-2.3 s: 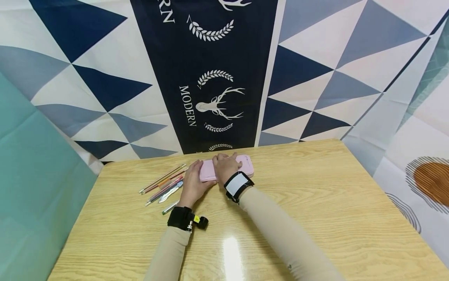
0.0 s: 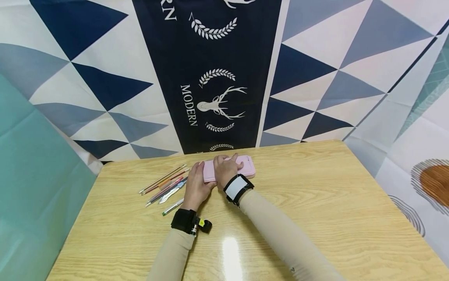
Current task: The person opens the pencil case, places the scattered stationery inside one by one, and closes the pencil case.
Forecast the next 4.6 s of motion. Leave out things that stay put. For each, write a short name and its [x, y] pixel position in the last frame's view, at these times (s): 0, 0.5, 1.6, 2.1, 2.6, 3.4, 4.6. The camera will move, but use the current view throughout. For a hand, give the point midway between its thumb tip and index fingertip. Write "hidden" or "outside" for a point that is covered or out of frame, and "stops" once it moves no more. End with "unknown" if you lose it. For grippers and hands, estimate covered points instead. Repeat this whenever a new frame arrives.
right hand: [225, 170] [225, 170] [226, 172] [225, 168] [225, 170] [228, 169] [228, 150]

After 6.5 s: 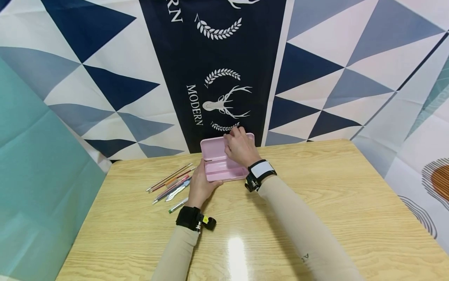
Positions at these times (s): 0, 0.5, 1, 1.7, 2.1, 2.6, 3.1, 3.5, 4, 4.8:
right hand: [233, 140] [232, 140] [233, 141] [233, 140] [232, 137] [236, 137] [247, 141] [255, 140] [259, 138] [258, 154]

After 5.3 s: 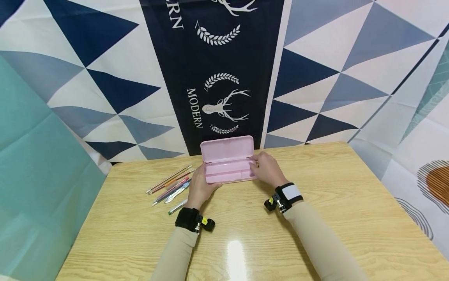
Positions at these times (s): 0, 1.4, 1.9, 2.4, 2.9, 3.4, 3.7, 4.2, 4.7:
left hand: [222, 173] [222, 173] [222, 173] [222, 172] [223, 174] [221, 172] [219, 169] [206, 167] [193, 168]

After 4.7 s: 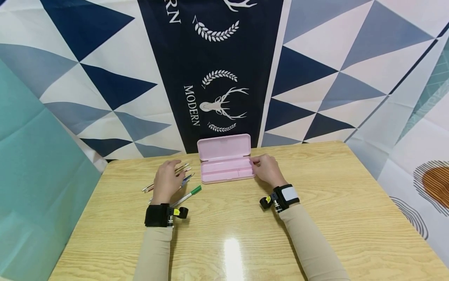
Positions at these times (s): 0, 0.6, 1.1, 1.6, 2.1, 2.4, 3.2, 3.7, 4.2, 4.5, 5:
short orange pencil: [168, 182] [168, 182] [168, 182] [168, 180] [168, 180] [168, 180] [166, 177] [166, 174] [165, 173] [169, 174] [177, 174]
left hand: [190, 167] [178, 176] [178, 179] [176, 180] [178, 180] [178, 180] [177, 178] [177, 174] [177, 173] [181, 175] [189, 173]

